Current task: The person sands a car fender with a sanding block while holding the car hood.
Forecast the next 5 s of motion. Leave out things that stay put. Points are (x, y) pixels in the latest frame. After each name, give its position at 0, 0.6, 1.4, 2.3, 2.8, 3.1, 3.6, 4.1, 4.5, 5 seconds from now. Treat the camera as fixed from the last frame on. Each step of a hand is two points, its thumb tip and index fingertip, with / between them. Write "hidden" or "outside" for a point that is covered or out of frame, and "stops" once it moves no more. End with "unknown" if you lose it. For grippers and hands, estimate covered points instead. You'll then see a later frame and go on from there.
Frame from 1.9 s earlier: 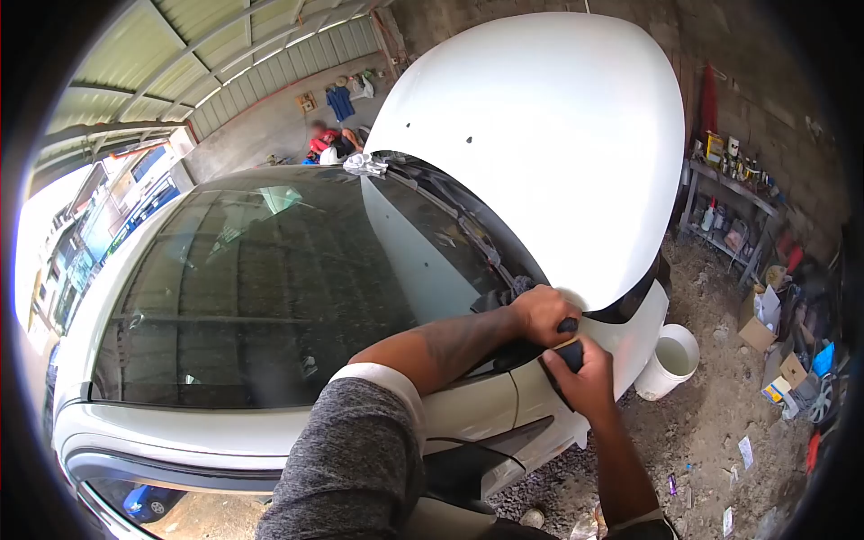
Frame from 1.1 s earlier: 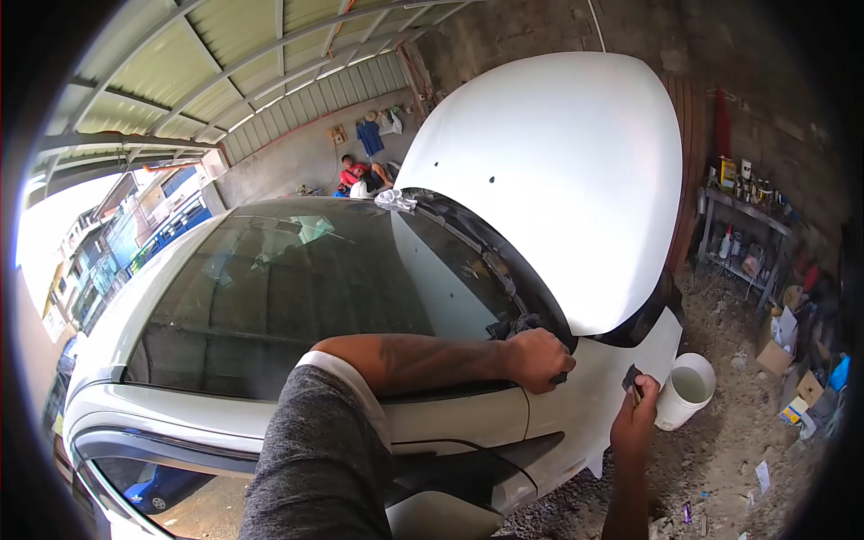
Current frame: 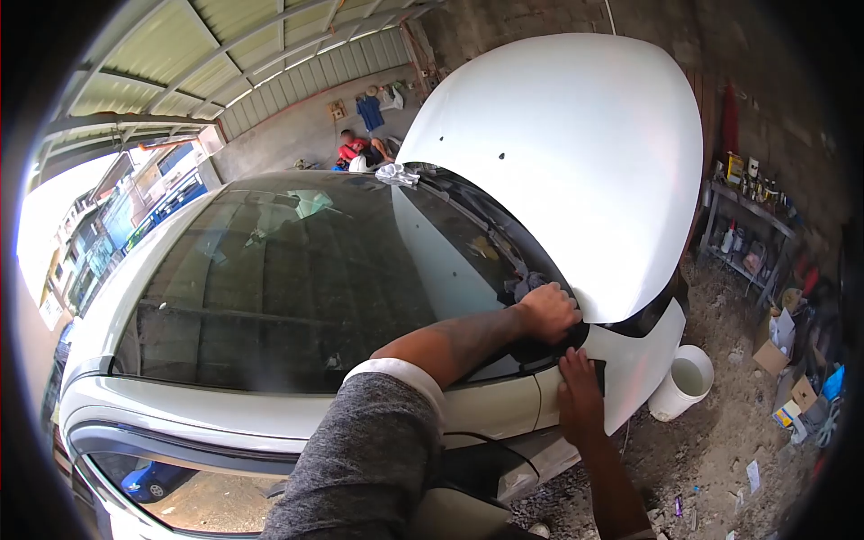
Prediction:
black sanding block: (590, 378) (601, 367) (655, 386) (567, 403) (613, 365) (613, 366) (588, 376) (597, 368) (593, 355) (588, 354)
dark blue-grey rag: (570, 320) (569, 318) (612, 334) (581, 348) (577, 327) (582, 330) (580, 324) (578, 313) stops
left hand: (561, 333)/(562, 319) (563, 333)/(565, 318) (643, 346)/(633, 328) (570, 359)/(578, 342) (577, 335)/(578, 316) (581, 336)/(582, 320) (580, 329)/(583, 315) stops
right hand: (565, 385)/(567, 359) (595, 373)/(603, 347) (669, 377)/(663, 370) (557, 408)/(582, 381) (603, 370)/(620, 344) (603, 372)/(618, 348) (560, 400)/(578, 365) (592, 378)/(597, 355) (578, 381)/(584, 354) (577, 377)/(583, 352)

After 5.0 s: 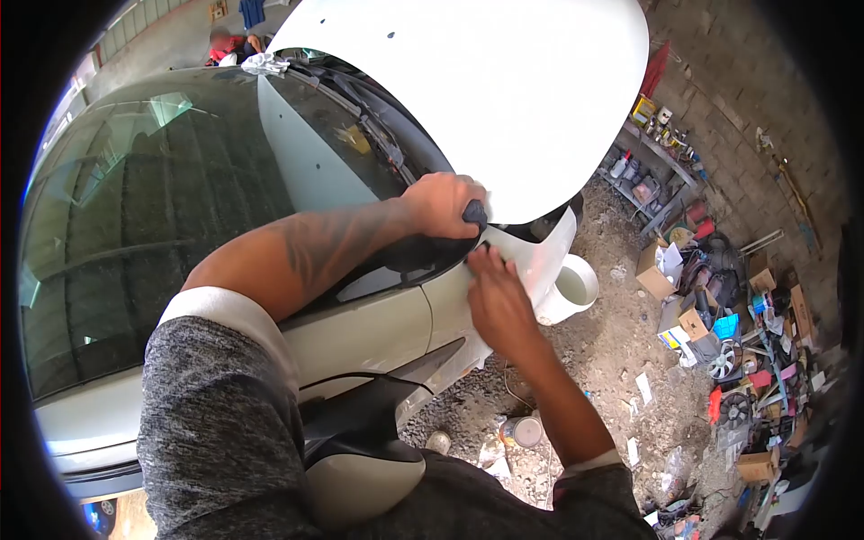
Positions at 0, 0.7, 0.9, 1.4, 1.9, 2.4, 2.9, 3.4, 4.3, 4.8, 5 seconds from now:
black sanding block: (485, 259) (474, 271) (469, 275) (483, 266) (494, 248) (495, 249) (503, 250) (503, 264) (521, 259) (504, 275) (527, 269)
right hand: (473, 287)/(477, 256) (464, 305)/(467, 270) (458, 309)/(463, 273) (469, 298)/(471, 263) (484, 275)/(483, 246) (485, 273)/(488, 244) (491, 265)/(495, 242) (486, 286)/(496, 259) (498, 274)/(513, 251) (480, 294)/(496, 267) (518, 266)/(529, 255)

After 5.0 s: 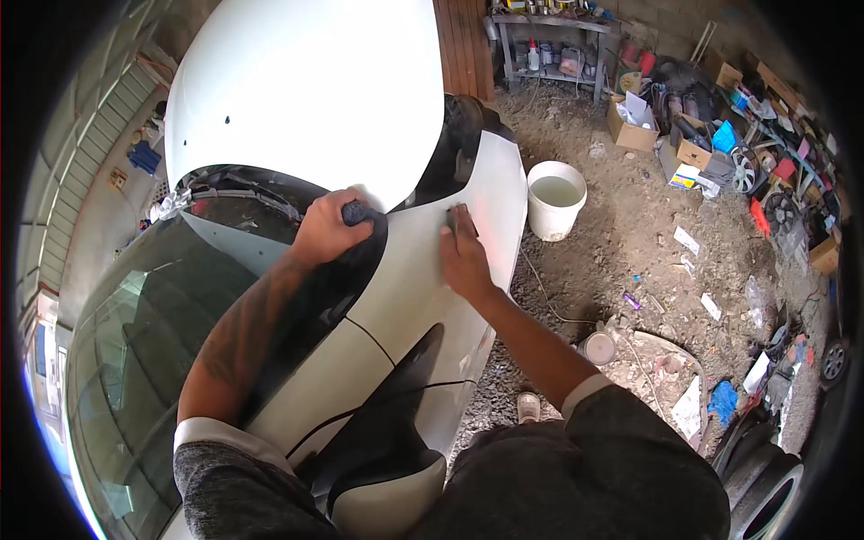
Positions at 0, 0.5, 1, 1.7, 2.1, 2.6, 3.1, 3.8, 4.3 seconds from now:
black sanding block: (459, 223) (448, 256) (449, 278) (457, 297) (460, 299) (460, 298) (445, 329) (458, 297) (440, 316)
dark blue-grey rag: (358, 213) (414, 249) (396, 222) (395, 217) (398, 217) (399, 216) (401, 217) (400, 217) (406, 210)
left hand: (368, 226)/(361, 213) (410, 259)/(410, 241) (390, 227)/(390, 209) (392, 222)/(392, 207) (393, 220)/(391, 207) (396, 222)/(392, 207) (399, 223)/(395, 202) (399, 224)/(394, 207) (405, 228)/(399, 200)
right hand: (445, 228)/(455, 208) (430, 289)/(441, 253) (429, 311)/(441, 272) (446, 314)/(458, 287) (447, 311)/(461, 287) (450, 310)/(466, 286) (436, 342)/(445, 308) (444, 305)/(461, 286) (431, 328)/(442, 297)

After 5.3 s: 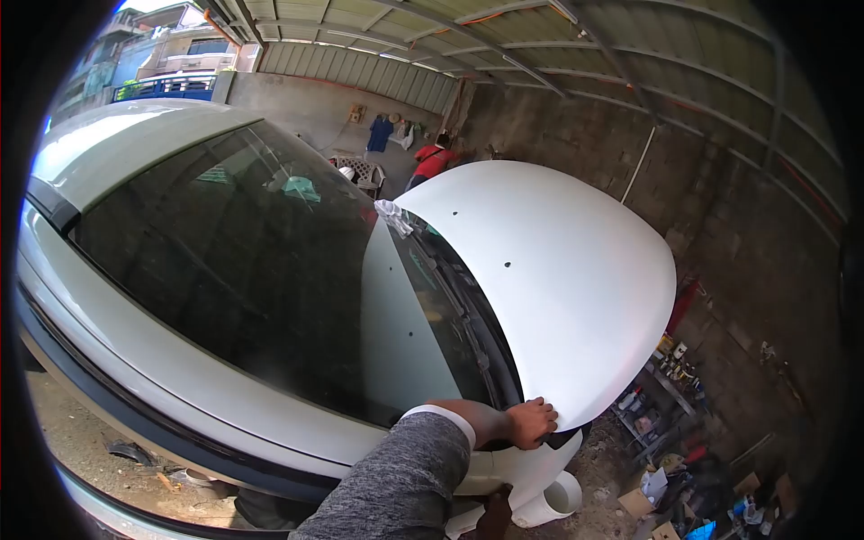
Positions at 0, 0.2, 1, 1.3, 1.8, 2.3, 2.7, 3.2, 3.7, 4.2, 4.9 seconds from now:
right hand: (500, 494)/(498, 489) (517, 494)/(510, 491) (493, 497)/(510, 482) (495, 501)/(506, 490) (495, 497)/(509, 485) (496, 496)/(498, 489) (493, 496)/(507, 489) (487, 502)/(502, 493) (483, 503)/(497, 492) (485, 503)/(499, 490) (500, 493)/(516, 484)

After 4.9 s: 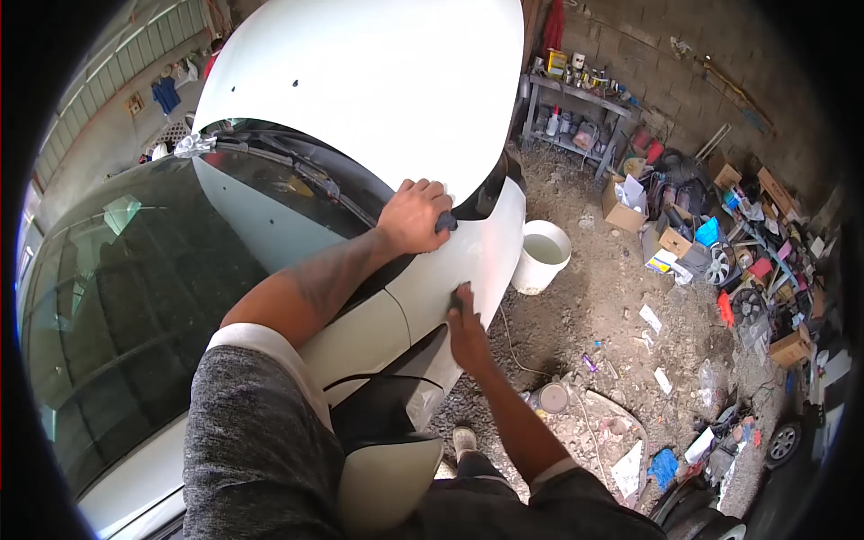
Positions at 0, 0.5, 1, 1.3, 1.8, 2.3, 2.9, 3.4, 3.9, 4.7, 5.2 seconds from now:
black sanding block: (460, 300) (480, 269) (474, 280) (482, 265) (480, 267) (489, 251) (475, 274) (483, 266) (480, 276) (480, 270) (477, 260)
right hand: (452, 310)/(465, 286) (472, 271)/(479, 259) (468, 274)/(470, 265) (477, 264)/(471, 266) (476, 266)/(472, 271) (481, 244)/(474, 253) (467, 275)/(463, 284) (483, 265)/(476, 279) (478, 267)/(471, 276) (460, 285)/(470, 263) (460, 275)/(471, 249)

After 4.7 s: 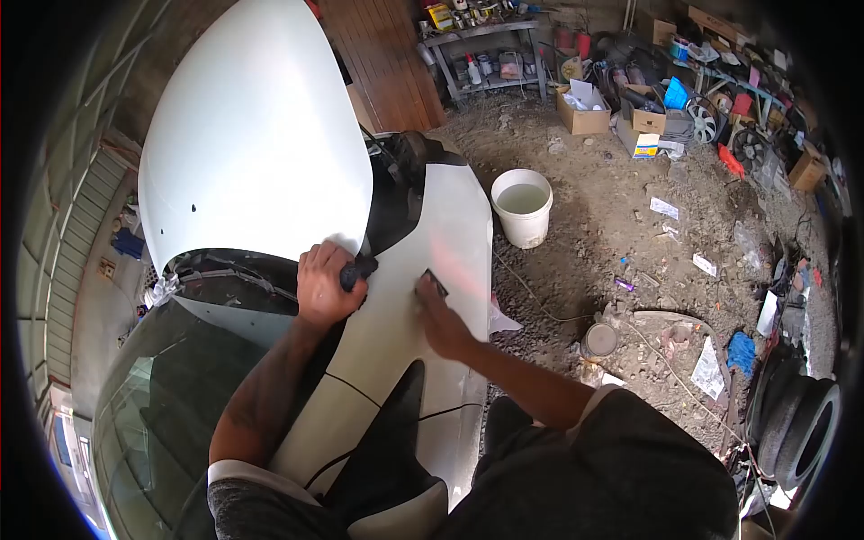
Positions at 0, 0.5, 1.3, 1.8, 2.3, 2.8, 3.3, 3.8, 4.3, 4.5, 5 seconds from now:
black sanding block: (432, 285) (425, 275) (435, 336) (426, 345) (426, 344) (436, 343) (437, 308) (415, 339) (421, 294) (403, 334) (418, 285)
dark blue-grey rag: (355, 273) (356, 271) (358, 270) (357, 269) (358, 271) (358, 271) (365, 261) (377, 251) (375, 260) (369, 266) (366, 272)
left hand: (354, 276)/(349, 264) (355, 277)/(349, 262) (359, 278)/(350, 262) (357, 273)/(350, 260) (356, 275)/(350, 262) (360, 279)/(353, 267) (366, 276)/(357, 252) (369, 281)/(364, 262) (372, 283)/(369, 262) (370, 284)/(363, 264) (365, 284)/(358, 266)
right hand: (418, 311)/(421, 282) (415, 300)/(414, 268) (431, 350)/(432, 323) (419, 367)/(419, 337) (420, 364)/(422, 332) (430, 360)/(427, 332) (433, 326)/(426, 302) (405, 340)/(404, 323) (411, 302)/(415, 282) (402, 348)/(396, 311) (411, 297)/(412, 273)

